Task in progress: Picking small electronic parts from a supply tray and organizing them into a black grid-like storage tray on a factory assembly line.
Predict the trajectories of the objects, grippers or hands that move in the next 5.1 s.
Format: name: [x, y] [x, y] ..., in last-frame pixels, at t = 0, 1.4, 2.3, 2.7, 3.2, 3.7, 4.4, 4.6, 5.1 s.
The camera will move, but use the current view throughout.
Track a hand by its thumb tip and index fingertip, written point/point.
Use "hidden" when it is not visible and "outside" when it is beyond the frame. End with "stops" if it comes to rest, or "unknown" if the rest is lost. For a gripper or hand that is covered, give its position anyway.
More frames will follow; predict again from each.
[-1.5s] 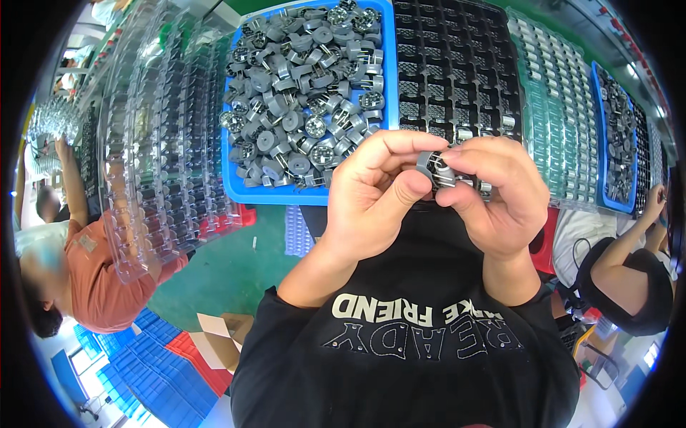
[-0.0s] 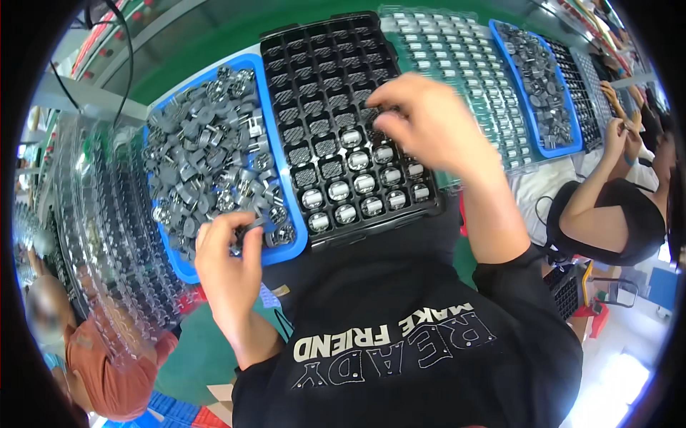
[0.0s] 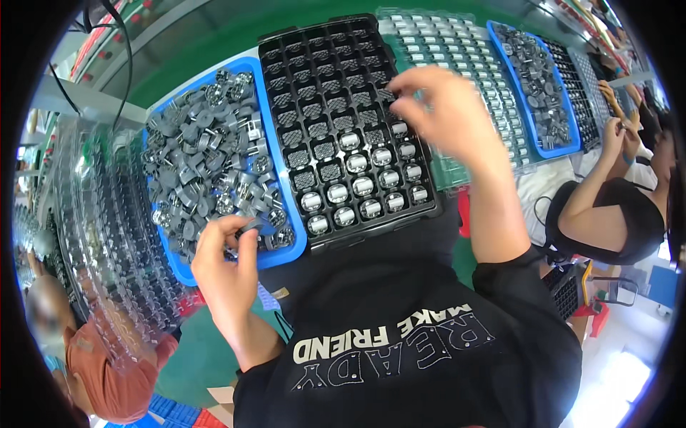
gray round pronged base: [247, 230] [287, 213] [290, 236] [333, 169] [326, 173] stops
small silver cylinder: hidden [292, 209] [296, 231] [337, 167] [326, 172] stops
gray round pronged base: hidden hidden hidden hidden hidden [221, 235] [289, 212] [294, 218] [300, 225]
small silver cylinder: hidden hidden hidden hidden hidden hidden [326, 205] [306, 211] [307, 217]
left hand: [251, 231]/[246, 221] [311, 216]/[303, 174] [326, 239]/[305, 200] [240, 235]/[228, 213] [223, 242]/[217, 223] [228, 244]/[222, 227] [282, 229]/[286, 172] [293, 237]/[297, 181] [310, 237]/[301, 192]
right hand: [401, 103]/[400, 86] [326, 216]/[323, 184] [324, 237]/[328, 215] [361, 159]/[360, 154] [433, 64]/[445, 57] [439, 60]/[439, 55] [336, 218]/[333, 183] [315, 243]/[315, 199] [318, 238]/[321, 207]

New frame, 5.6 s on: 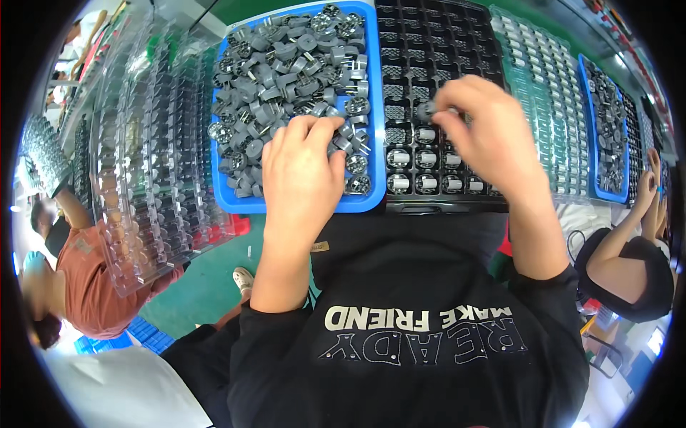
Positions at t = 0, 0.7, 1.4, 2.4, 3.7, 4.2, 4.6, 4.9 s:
gray round pronged base: hidden hidden [318, 148] [381, 182] [471, 117] stops
small silver cylinder: hidden hidden hidden [389, 177] [471, 116] stops
gray round pronged base: hidden hidden hidden hidden [335, 168] [396, 157] [400, 161] [399, 168]
small silver cylinder: hidden hidden hidden hidden hidden [446, 189] [431, 160] [413, 164]
left hand: [336, 157]/[338, 123] [353, 152]/[351, 134] [340, 162]/[331, 124] [398, 204]/[388, 159] [335, 179]/[325, 153] [380, 169]/[383, 135] [396, 170]/[399, 132] [396, 177]/[399, 131]
right hand: [450, 111]/[451, 105] [536, 73]/[546, 76] [528, 95]/[524, 79] [394, 199]/[409, 172] [563, 115]/[563, 112] [450, 189]/[446, 169] [447, 160]/[448, 138] [416, 178]/[415, 158]

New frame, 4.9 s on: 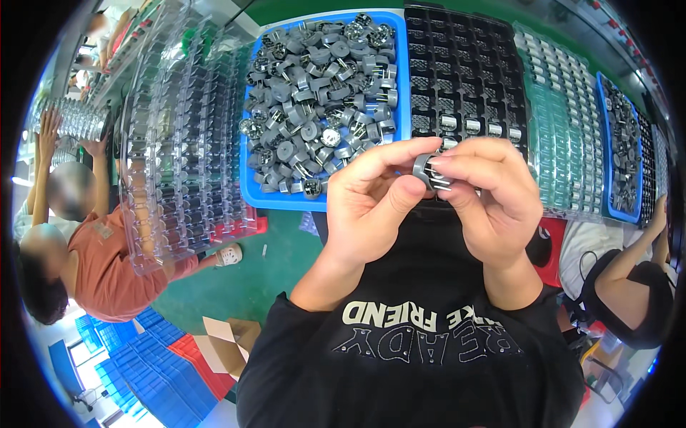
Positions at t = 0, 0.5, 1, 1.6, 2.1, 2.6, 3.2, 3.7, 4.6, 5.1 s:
gray round pronged base: [427, 171] [424, 175] [477, 129] [472, 105] stops
small silver cylinder: [439, 168] [434, 174] [483, 128] [472, 104] stops
gray round pronged base: hidden hidden hidden hidden [295, 115] [360, 114] [416, 143] [424, 143] [443, 97] [449, 82]
small silver cylinder: hidden hidden hidden hidden hidden hidden [431, 144] [434, 139] [446, 95] [450, 80]
left hand: [424, 179]/[428, 137] [423, 186]/[423, 148] [317, 133]/[299, 108] [279, 121]/[271, 97] [313, 119]/[295, 99] [355, 126]/[355, 92] [413, 156]/[412, 118] [418, 156]/[417, 124] [297, 160]/[282, 143] [295, 156]/[290, 147]
right hand: [442, 182]/[442, 163] [432, 188]/[437, 165] [491, 137]/[495, 131] [496, 93]/[497, 86] [538, 79]/[542, 79] [535, 88]/[531, 74] [424, 166]/[435, 134] [431, 157]/[447, 148] [448, 88]/[446, 84] [550, 79]/[558, 74]

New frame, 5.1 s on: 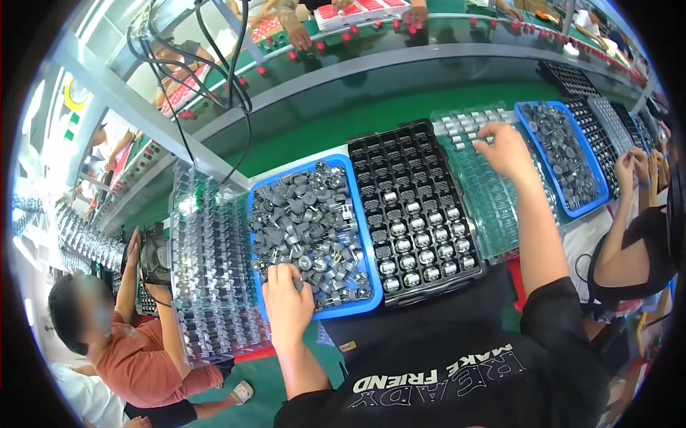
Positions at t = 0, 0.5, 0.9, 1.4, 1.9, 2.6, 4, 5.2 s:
gray round pronged base: hidden [300, 283] [295, 264] [359, 236] [391, 254] [390, 264] [399, 214] [399, 214]
small silver cylinder: hidden hidden hidden [429, 224] [397, 250] [394, 259] [398, 213] [398, 213]
left hand: [300, 284]/[294, 278] [311, 280]/[300, 277] [295, 257]/[294, 264] [346, 238]/[355, 215] [374, 261]/[387, 233] [376, 271]/[386, 244] [289, 267]/[283, 256] [376, 263]/[381, 228]
right hand: [477, 148]/[482, 138] [462, 148]/[467, 142] [466, 145]/[466, 139] [435, 224]/[427, 210] [395, 269]/[399, 247] [392, 272]/[396, 252] [478, 150]/[489, 144] [421, 250]/[420, 231]

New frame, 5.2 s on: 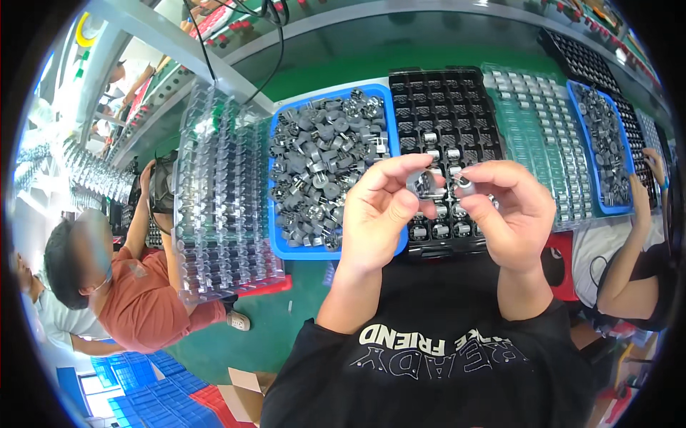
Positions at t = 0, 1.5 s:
gray round pronged base: [421, 183] [448, 137]
small silver cylinder: [463, 187] [450, 136]
left hand: [414, 198]/[423, 161] [317, 264]/[289, 217]
right hand: [464, 194]/[467, 171] [460, 139]/[455, 123]

